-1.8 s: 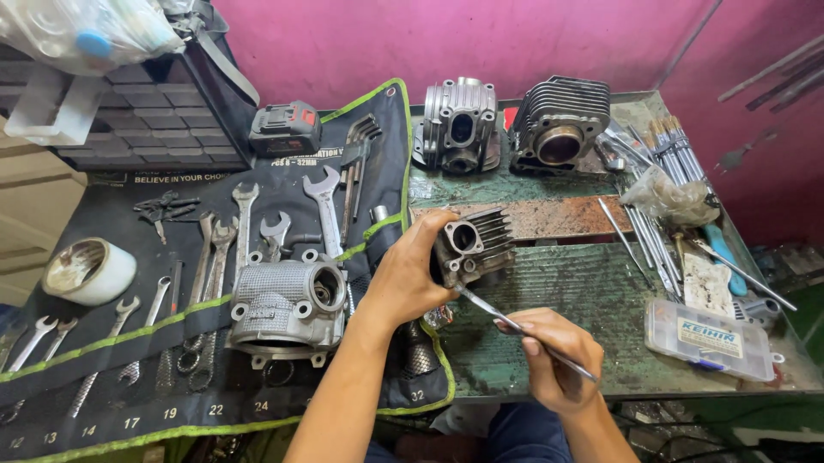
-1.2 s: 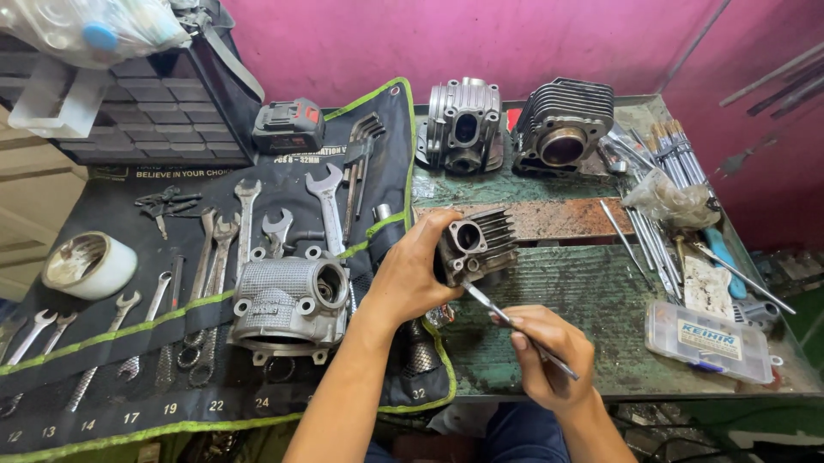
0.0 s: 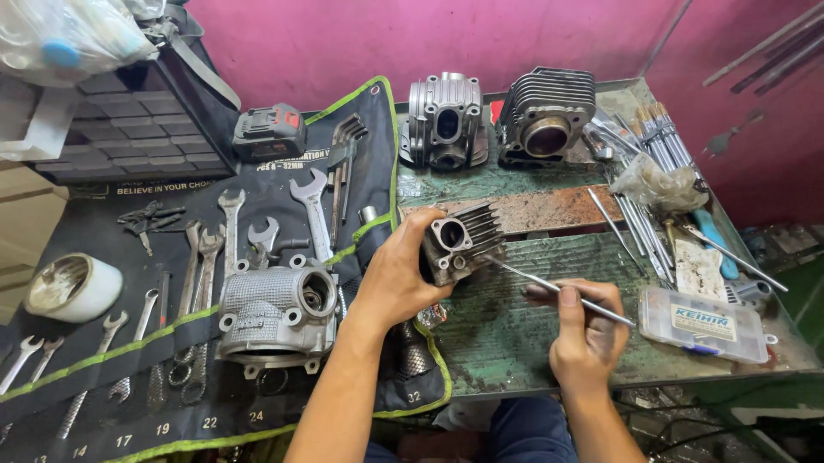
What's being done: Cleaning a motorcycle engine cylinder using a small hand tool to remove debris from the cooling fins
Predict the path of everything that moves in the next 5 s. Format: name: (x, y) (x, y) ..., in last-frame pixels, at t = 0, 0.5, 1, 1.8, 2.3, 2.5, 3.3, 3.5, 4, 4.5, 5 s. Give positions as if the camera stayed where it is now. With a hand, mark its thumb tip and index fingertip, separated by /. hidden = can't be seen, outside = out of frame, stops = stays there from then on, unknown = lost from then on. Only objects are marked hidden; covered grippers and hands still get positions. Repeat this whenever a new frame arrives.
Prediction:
dark finned engine cylinder with green gasket: (461, 243) (463, 244) (462, 244) (477, 252) (480, 258) (479, 254) (485, 260) (482, 258) (480, 258) (479, 258) (470, 249)
thin silver-handled cleaning brush: (560, 291) (553, 288) (575, 291) (599, 289) (562, 295) (596, 290) (546, 311) (546, 295) (533, 299) (548, 288) (562, 300)
left hand: (450, 286)/(444, 216) (450, 284)/(444, 214) (451, 284)/(443, 214) (449, 293)/(462, 231) (450, 299)/(473, 232) (451, 298)/(473, 232) (462, 294)/(481, 241) (458, 297)/(479, 239) (455, 296)/(475, 237) (458, 293)/(473, 235) (453, 289)/(457, 221)
right hand: (570, 292)/(572, 290) (559, 283)/(550, 286) (570, 279)/(563, 283) (608, 290)/(606, 287) (559, 289)/(557, 293) (603, 289)/(598, 290) (537, 311)/(541, 303) (534, 296)/(540, 288) (519, 302)/(517, 293) (541, 290)/(540, 284) (564, 299)/(565, 297)

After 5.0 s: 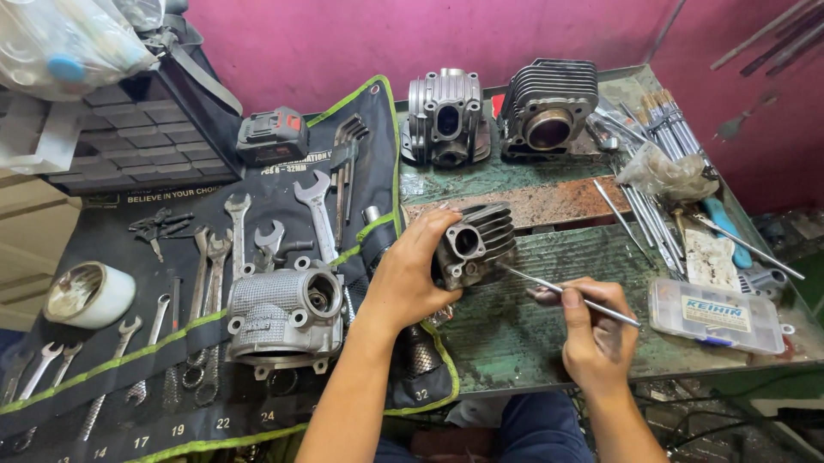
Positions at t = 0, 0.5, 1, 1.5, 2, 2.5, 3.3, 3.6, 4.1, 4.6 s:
thin silver-handled cleaning brush: (568, 295) (562, 288) (587, 287) (592, 287) (550, 303) (571, 285) (576, 296) (572, 281) (591, 279) (597, 273)
right hand: (570, 294)/(570, 292) (565, 288)/(564, 288) (589, 283)/(589, 286) (591, 280)/(589, 281) (555, 311)/(555, 304) (567, 282)/(570, 282) (583, 296)/(586, 293) (571, 278)/(575, 277) (598, 274)/(599, 278) (608, 269)/(608, 273)

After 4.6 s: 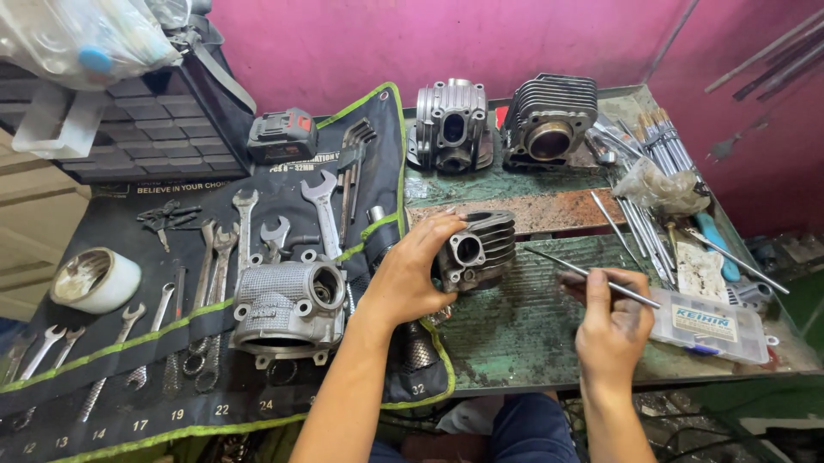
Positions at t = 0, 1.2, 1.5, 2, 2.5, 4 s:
thin silver-handled cleaning brush: (591, 277) (587, 263) (571, 255) (578, 255) (577, 253) (590, 252)
right hand: (601, 273)/(601, 277) (592, 256)/(593, 260) (572, 247)/(570, 251) (575, 248)/(571, 254) (575, 246)/(573, 251) (596, 244)/(593, 249)

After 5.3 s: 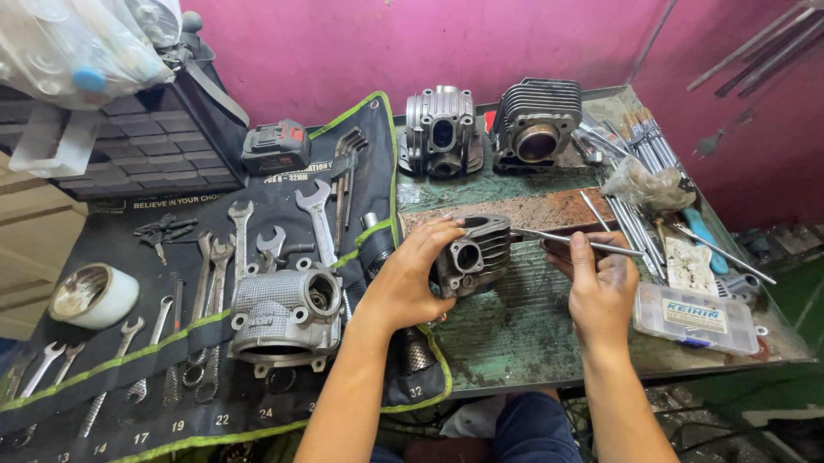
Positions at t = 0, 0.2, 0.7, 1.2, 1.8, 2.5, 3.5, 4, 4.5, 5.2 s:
thin silver-handled cleaning brush: (575, 242) (582, 244) (557, 254) (562, 257) (583, 280) (527, 287) (548, 287) (562, 268) (550, 300) (573, 279)
left hand: (451, 298)/(465, 233) (449, 302)/(464, 232) (446, 283)/(463, 214) (469, 280)/(481, 214) (477, 296)/(466, 214) (470, 300)/(463, 223) (465, 305)/(450, 231) (464, 307)/(455, 236) stops
right hand: (584, 233)/(580, 240) (590, 235)/(590, 241) (559, 246)/(559, 252) (566, 248)/(561, 256) (598, 275)/(592, 280) (518, 285)/(518, 283) (544, 284)/(548, 281) (557, 260)/(556, 264) (547, 299)/(556, 293) (568, 272)/(573, 273)

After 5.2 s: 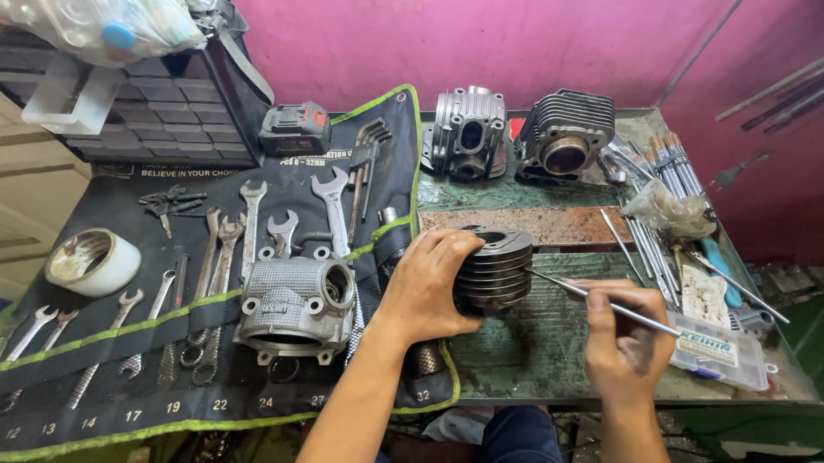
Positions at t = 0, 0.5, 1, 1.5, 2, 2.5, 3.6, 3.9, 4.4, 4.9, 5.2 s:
dark finned engine cylinder with green gasket: (489, 268) (486, 264) (485, 263) (487, 264) (488, 263) (485, 264) (479, 254) (476, 253) (471, 248) stops
thin silver-handled cleaning brush: (600, 301) (600, 332) (603, 319) (603, 283) (619, 270) (605, 312) (589, 322) (597, 327) (598, 306) (584, 315) (573, 310)
left hand: (479, 316)/(480, 245) (479, 310)/(473, 234) (478, 309)/(473, 232) (481, 309)/(477, 235) (480, 312)/(478, 236) (479, 309)/(475, 234) (481, 298)/(464, 224) (478, 296)/(463, 220) (479, 292)/(453, 218) stops
right hand: (596, 294)/(601, 295) (581, 321)/(593, 321) (589, 314)/(600, 307) (604, 277)/(612, 281) (620, 264)/(627, 271) (600, 305)/(605, 307) (593, 326)/(601, 323) (594, 324)/(601, 323) (594, 300)/(602, 304) (577, 311)/(583, 309) (573, 310)/(581, 310)

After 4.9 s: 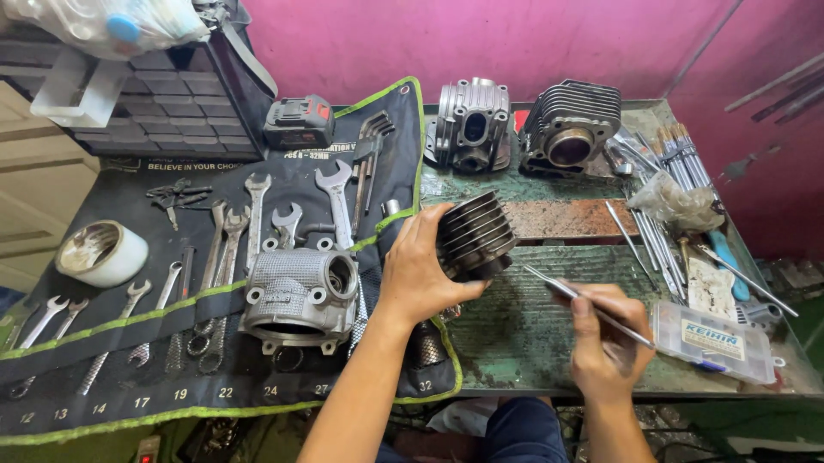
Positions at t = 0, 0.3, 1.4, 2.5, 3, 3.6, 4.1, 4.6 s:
dark finned engine cylinder with green gasket: (474, 238) (473, 236) (477, 232) (482, 226) (484, 228) (482, 235) (509, 265) (514, 263)
thin silver-handled cleaning brush: (587, 306) (576, 301) (626, 259) (624, 259) (601, 257) (593, 270) (629, 277) (645, 276)
left hand: (482, 281)/(452, 207) (482, 282)/(453, 206) (484, 282)/(457, 194) (494, 227)/(438, 171) (496, 232)/(444, 176) (486, 249)/(443, 177) (502, 318)/(504, 199) (513, 325)/(525, 210)
right hand: (580, 302)/(587, 301) (576, 302)/(584, 301) (622, 249)/(633, 259) (627, 248)/(632, 257) (600, 253)/(608, 255) (585, 262)/(587, 266) (634, 270)/(636, 277) (654, 267)/(652, 275)

